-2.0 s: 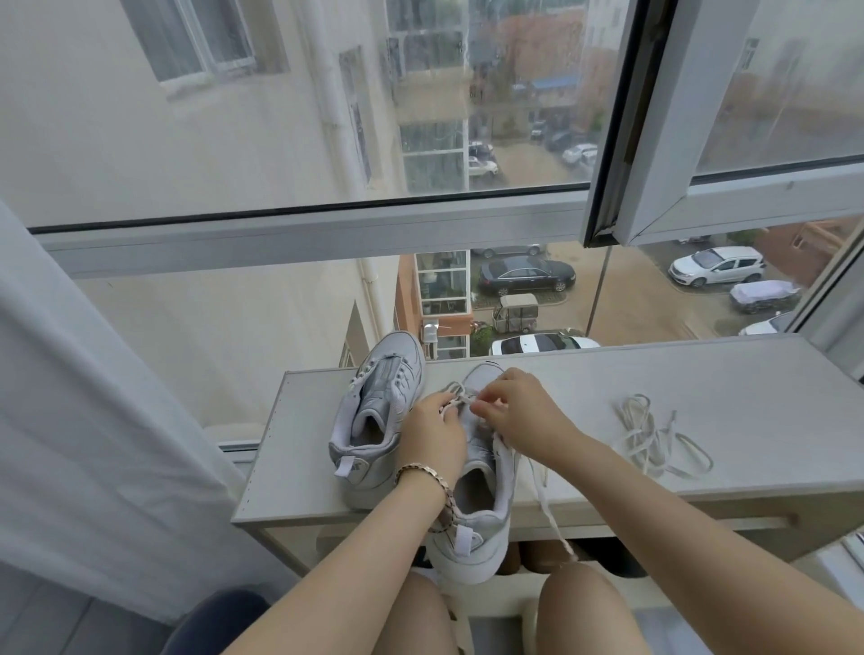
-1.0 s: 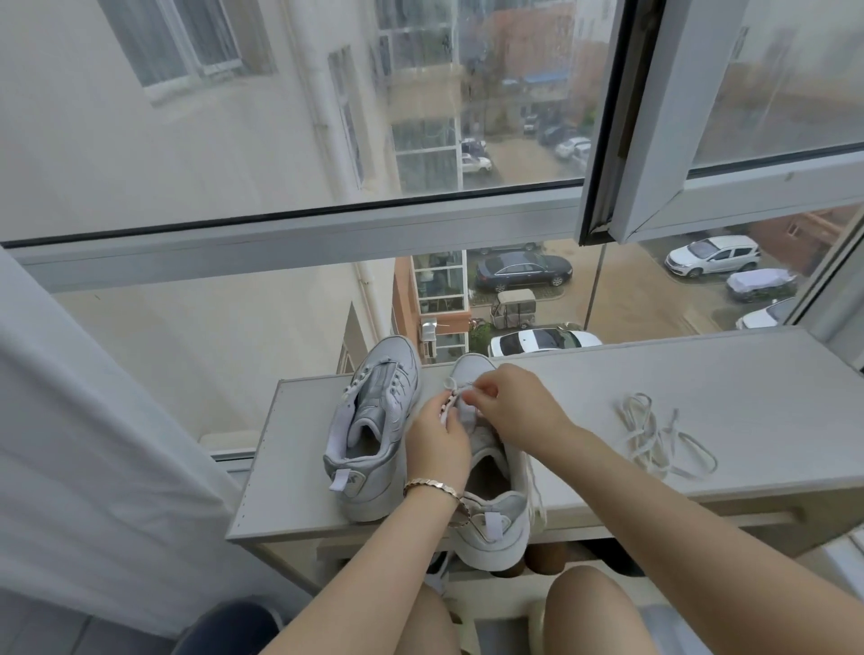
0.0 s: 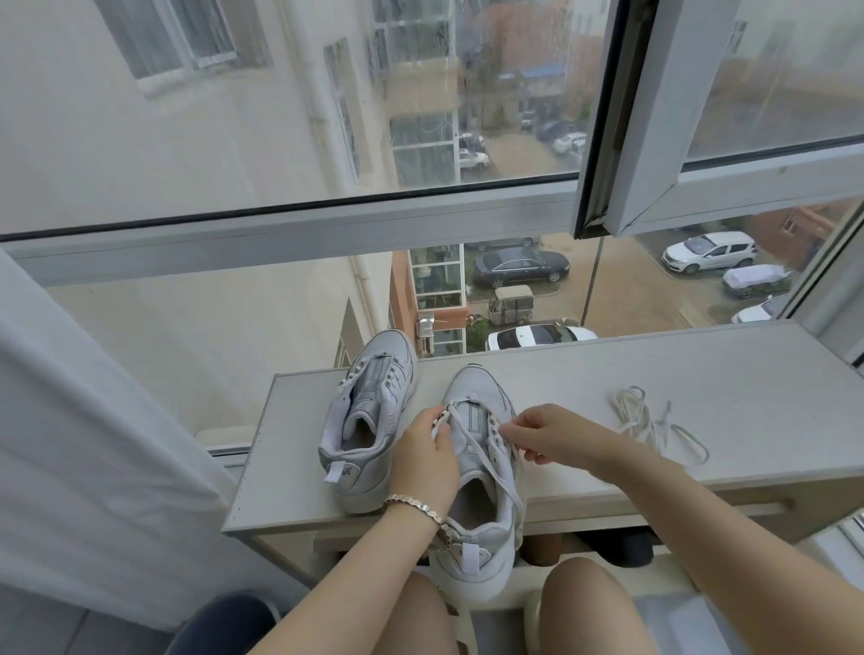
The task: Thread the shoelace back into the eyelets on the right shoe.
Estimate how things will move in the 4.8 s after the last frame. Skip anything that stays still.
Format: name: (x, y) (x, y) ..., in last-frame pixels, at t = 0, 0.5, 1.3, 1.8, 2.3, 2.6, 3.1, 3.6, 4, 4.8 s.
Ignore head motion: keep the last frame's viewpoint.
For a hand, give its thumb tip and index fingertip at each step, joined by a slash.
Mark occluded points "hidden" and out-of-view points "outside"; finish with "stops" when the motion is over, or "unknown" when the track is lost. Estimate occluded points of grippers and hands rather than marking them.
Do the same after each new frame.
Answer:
white shoelace: (491, 446) (523, 385) (514, 420) (520, 402) (531, 444) (531, 459) (531, 460) (532, 461) (534, 460) (531, 473)
left hand: (436, 413)/(440, 399) (435, 403)/(444, 393) (490, 342)/(520, 343) (497, 340)/(510, 361) (491, 448)/(494, 404) (502, 454)/(500, 419) stops
right hand: (496, 427)/(518, 455) (579, 371)/(571, 366) (508, 437)/(494, 441) (558, 457)/(556, 457) (554, 396)/(554, 375) (527, 410)/(521, 406) (517, 423)/(516, 417) (506, 423)/(513, 416) (508, 425)/(514, 421) (508, 418)/(503, 413)

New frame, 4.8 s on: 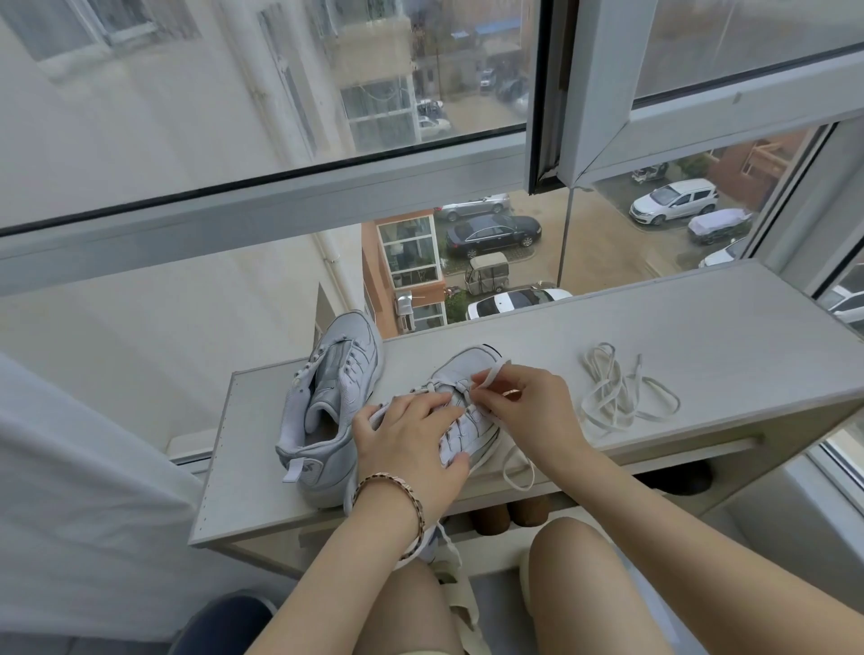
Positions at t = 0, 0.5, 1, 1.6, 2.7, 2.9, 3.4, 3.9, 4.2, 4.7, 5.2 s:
white sneaker: (440, 446) (437, 446) (434, 449) (427, 440) (451, 441) (455, 425) (459, 445) (454, 438) (451, 437) (448, 453) (458, 451)
white shoelace: (504, 444) (496, 442) (505, 439) (450, 451) (472, 425) (490, 416) (478, 405) (479, 392) (504, 363) (465, 415) (504, 366)
left hand: (470, 434)/(471, 392) (472, 430)/(470, 390) (473, 429)/(467, 401) (442, 391)/(446, 400) (417, 377)/(433, 362) (402, 374)/(416, 351) (411, 383)/(422, 359) (395, 387)/(410, 360) (394, 390)/(411, 363) (397, 397)/(418, 372) (409, 388)/(420, 366)
right hand: (476, 391)/(470, 386) (477, 408)/(470, 395) (461, 407)/(452, 401) (448, 404)/(445, 405) (480, 376)/(479, 390) (525, 358)/(533, 388) (475, 369)/(488, 381) (502, 390)/(502, 422) (581, 342)/(602, 386) (469, 382)/(483, 393) (527, 355)/(520, 384)

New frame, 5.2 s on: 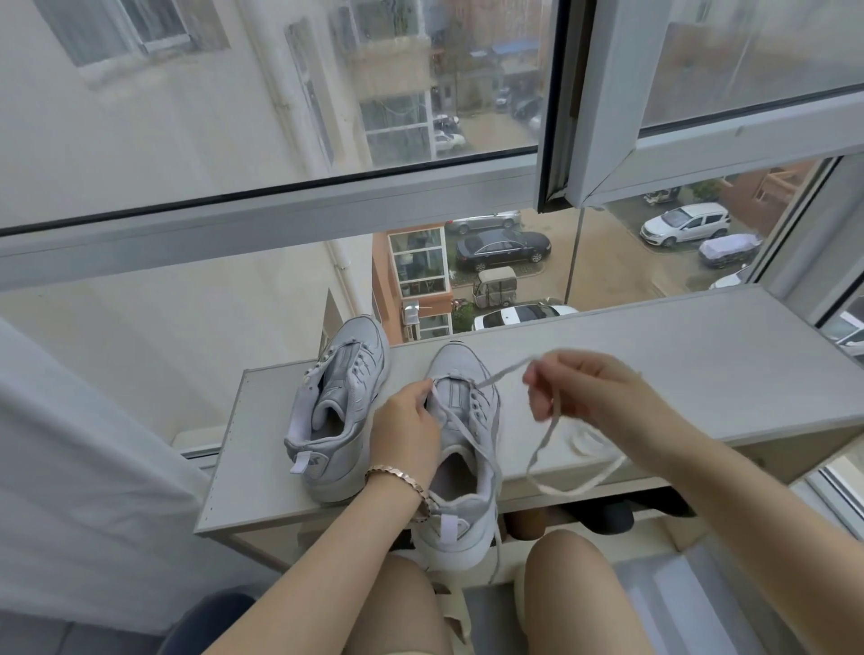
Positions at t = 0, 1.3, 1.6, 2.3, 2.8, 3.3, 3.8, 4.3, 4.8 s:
white sneaker: (459, 455) (453, 458) (453, 458) (457, 484) stops
white shoelace: (506, 374) (443, 356) (451, 390) (464, 423) stops
left hand: (414, 392)/(426, 372) (431, 305)/(447, 297) (440, 397)/(430, 390) (444, 412)/(453, 405) (443, 413)/(445, 393) (442, 413)/(445, 396) (441, 411)/(445, 399) (444, 408)/(453, 400) (448, 413)/(455, 403)
right hand: (529, 365)/(521, 392) (432, 399)/(454, 420) (475, 331)/(458, 342) (462, 387)/(461, 381) (456, 393)/(456, 386) (453, 402)/(452, 397) (456, 398)/(451, 394) (460, 400)/(447, 406) (463, 402)/(450, 407)

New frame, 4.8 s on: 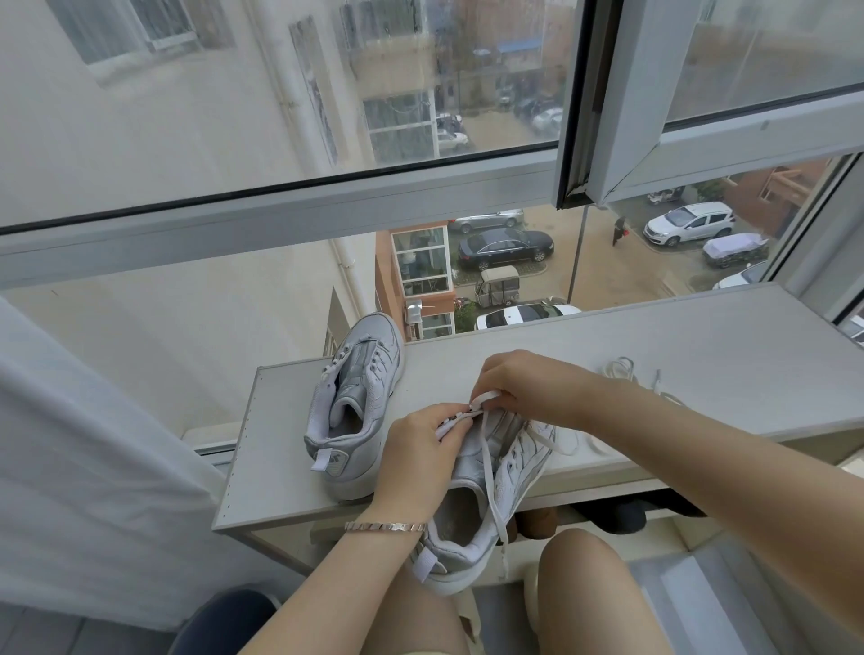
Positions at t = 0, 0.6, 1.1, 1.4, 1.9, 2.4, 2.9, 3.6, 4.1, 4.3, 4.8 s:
white sneaker: (483, 483) (481, 485) (482, 487) (481, 487) (460, 445) (473, 453) stops
white shoelace: (485, 424) (483, 422) (488, 433) (489, 434) (478, 408) (512, 393) (480, 420) (485, 422) (488, 420) (490, 429) (524, 326)
left hand: (468, 410)/(474, 400) (466, 409)/(469, 397) (473, 414)/(469, 420) (472, 415)/(465, 428) (441, 376)/(437, 412) (440, 383)/(440, 409) (444, 386)/(457, 396) (439, 386)/(444, 378) (445, 395)/(464, 377) (443, 396)/(460, 379) (451, 379)/(465, 366)
right hand: (482, 399)/(468, 404) (473, 394)/(461, 391) (472, 401)/(449, 391) (466, 412)/(458, 416) (463, 383)/(448, 397) (597, 371)/(593, 386) (463, 380)/(456, 407) (459, 394)/(468, 399) (464, 390)/(490, 410) (467, 402)/(484, 403) (595, 227)/(596, 267)

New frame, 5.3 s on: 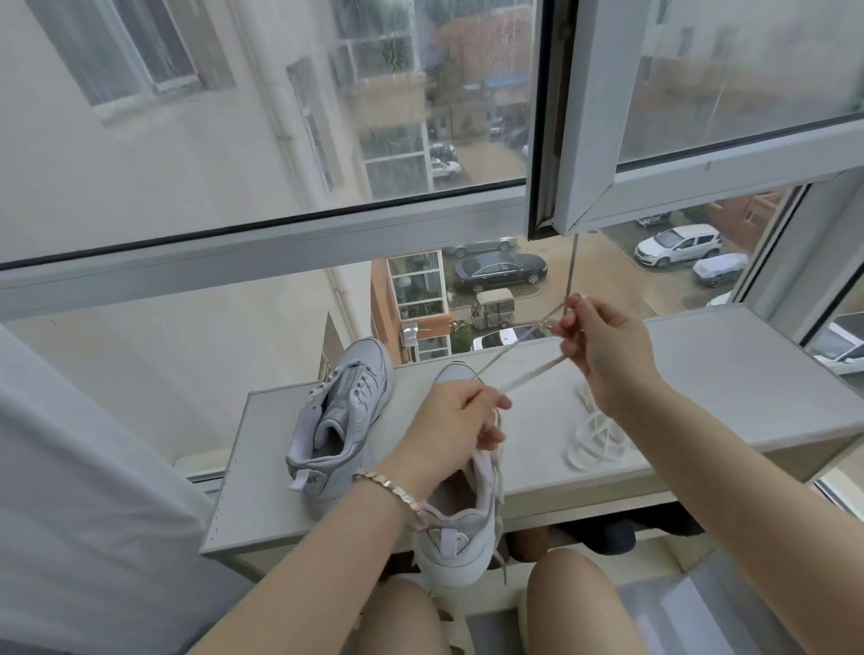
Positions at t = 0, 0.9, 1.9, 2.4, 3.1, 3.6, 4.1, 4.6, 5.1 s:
white shoelace: (520, 354) (490, 386) (488, 435) stops
left hand: (491, 389)/(511, 407) (468, 357)/(477, 379) (491, 457)/(480, 432) (488, 459)/(481, 438) (489, 453)/(482, 434) (491, 452)/(481, 433) (491, 451)/(482, 431) (491, 454)/(483, 433) (488, 448)/(479, 432)
right hand: (570, 300)/(564, 304) (514, 377)/(515, 388) (490, 426)/(490, 429) (489, 428)/(492, 424) (483, 427)/(470, 425) (495, 424)/(495, 418) (493, 422)/(491, 415) (491, 422)/(489, 415) (487, 430)/(480, 429)

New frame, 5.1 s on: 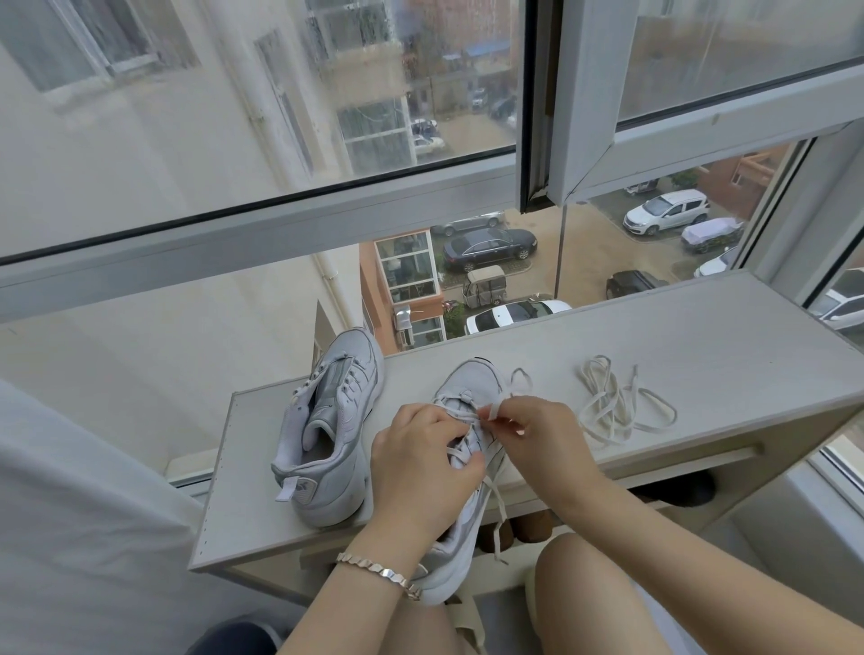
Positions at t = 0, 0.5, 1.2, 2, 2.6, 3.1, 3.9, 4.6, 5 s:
white sneaker: (456, 478) (456, 478) (451, 479) (436, 457) (439, 460) (437, 461) (427, 459) (427, 459) (434, 462)
white shoelace: (487, 423) (491, 420) (483, 432) (469, 401) (481, 394) (485, 449) (506, 376) (470, 391) (474, 409)
left hand: (487, 441)/(477, 424) (486, 440)/(480, 417) (483, 429)/(475, 421) (452, 397)/(441, 397) (460, 404)/(454, 392) (465, 408)/(456, 409) (526, 402)/(539, 393) (428, 365)/(449, 345) (427, 424)/(430, 412)
right hand: (485, 421)/(477, 420) (506, 409)/(534, 411) (476, 422)/(466, 423) (483, 402)/(478, 400) (547, 326)/(564, 374) (463, 411)/(479, 441) (498, 297)/(476, 301) (475, 367)/(469, 403) (493, 374)/(493, 368)

